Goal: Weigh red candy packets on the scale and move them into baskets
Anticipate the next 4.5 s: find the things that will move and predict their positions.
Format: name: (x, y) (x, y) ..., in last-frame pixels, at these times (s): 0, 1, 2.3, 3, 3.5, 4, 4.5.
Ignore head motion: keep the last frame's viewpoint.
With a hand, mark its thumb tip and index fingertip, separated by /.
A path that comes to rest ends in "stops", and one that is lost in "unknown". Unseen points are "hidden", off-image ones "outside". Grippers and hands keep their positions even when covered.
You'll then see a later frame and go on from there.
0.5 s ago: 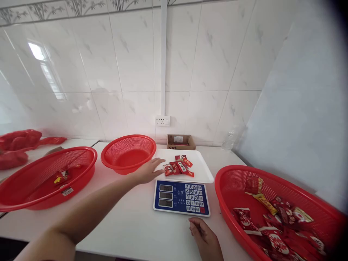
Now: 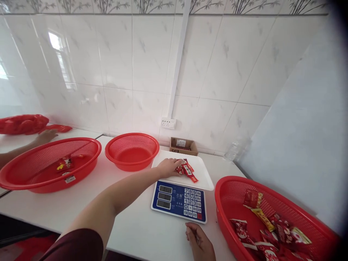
small red and gold candy packet: (176, 170) (139, 148) stops
bunch of red candy packets: (185, 167) (185, 167) (132, 149) stops
slim orange-red candy packet: (193, 178) (193, 178) (189, 167) (156, 160) (134, 155) stops
left hand: (182, 177)/(183, 162) (189, 175)/(188, 168) (192, 169)/(188, 166) (151, 155)/(148, 153) (164, 188)/(168, 184) (184, 244)/(187, 246) (182, 257)/(187, 259)
right hand: (188, 227)/(185, 226) (187, 228)/(185, 226) (188, 226)/(185, 226) (188, 227)/(185, 226) (189, 229)/(183, 226) outside/(270, 236) (286, 239)/(283, 220)

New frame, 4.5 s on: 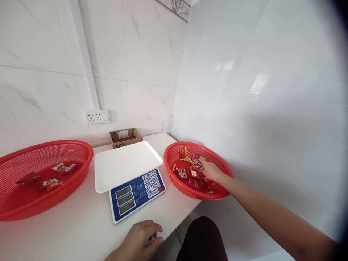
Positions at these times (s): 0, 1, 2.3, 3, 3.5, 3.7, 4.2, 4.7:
plain red candy packet: hidden hidden (151, 148) (125, 165) stops
small dark red candy packet: hidden hidden (156, 146) (138, 161) stops
left hand: (160, 240)/(164, 236) (156, 234)/(161, 230) (158, 240)/(162, 231) (159, 243)/(162, 230) (158, 239)/(162, 231) (157, 238)/(162, 230) (157, 239)/(162, 231) (158, 241)/(161, 231)
right hand: (202, 168)/(198, 158) (193, 172)/(190, 160) (149, 153)/(150, 144) (147, 156)/(146, 141) (182, 177)/(179, 166) (184, 179)/(180, 167) (177, 169)/(172, 163) unknown

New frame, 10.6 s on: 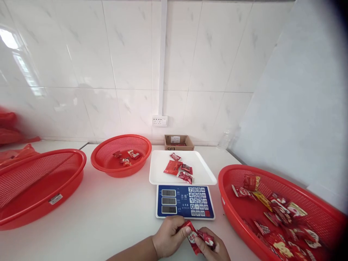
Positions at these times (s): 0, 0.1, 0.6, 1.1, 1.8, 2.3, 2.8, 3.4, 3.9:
red candy packet with white logo: (191, 235) (191, 234) (181, 197) (180, 167) (182, 170) stops
dark red candy packet with cream picture: (206, 238) (206, 237) (208, 235) (208, 237) (199, 247) (196, 243) (195, 238) stops
left hand: (191, 226)/(187, 238) (192, 227)/(188, 238) (176, 195)/(180, 194) (180, 167)/(185, 169) outside/(214, 242) (204, 249)/(203, 238) (195, 233)/(196, 235) (195, 232)/(192, 239) (185, 216)/(186, 220)
right hand: (195, 235)/(199, 246) (195, 234)/(199, 247) (199, 231)/(197, 238) (198, 232)/(196, 235) (192, 247)/(184, 237) (191, 244)/(185, 237) (193, 240)/(191, 247) (198, 237)/(196, 247) (197, 236)/(196, 248)

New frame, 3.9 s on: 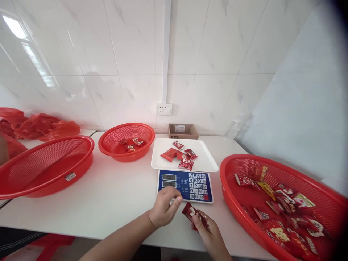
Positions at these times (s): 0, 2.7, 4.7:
large red basket with label: (47, 166) (55, 191) (115, 161)
left hand: (181, 196)/(183, 200) (101, 160)/(110, 147) unknown

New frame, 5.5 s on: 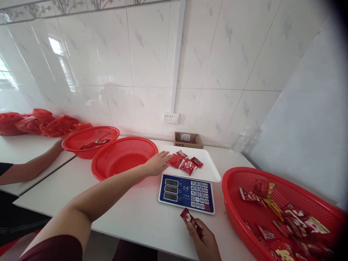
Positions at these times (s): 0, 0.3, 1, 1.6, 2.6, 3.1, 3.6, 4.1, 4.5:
plain red candy packet: (175, 160) (176, 161) (144, 166) stops
red and white candy packet: (188, 167) (188, 167) (188, 167) (188, 167) (188, 167) (188, 167) (196, 166) (191, 159) hidden
small red candy packet with white print: (182, 154) (182, 154) (182, 154) (182, 154) (182, 153) (156, 155) (129, 157) (129, 157) hidden
left hand: (170, 165)/(173, 156) (181, 167)/(185, 162) (168, 160)/(174, 154) (184, 157)/(189, 149) (182, 160)/(186, 156) (149, 146)/(150, 142) (200, 172)/(201, 160) (194, 161)/(191, 157) (155, 151)/(152, 147)

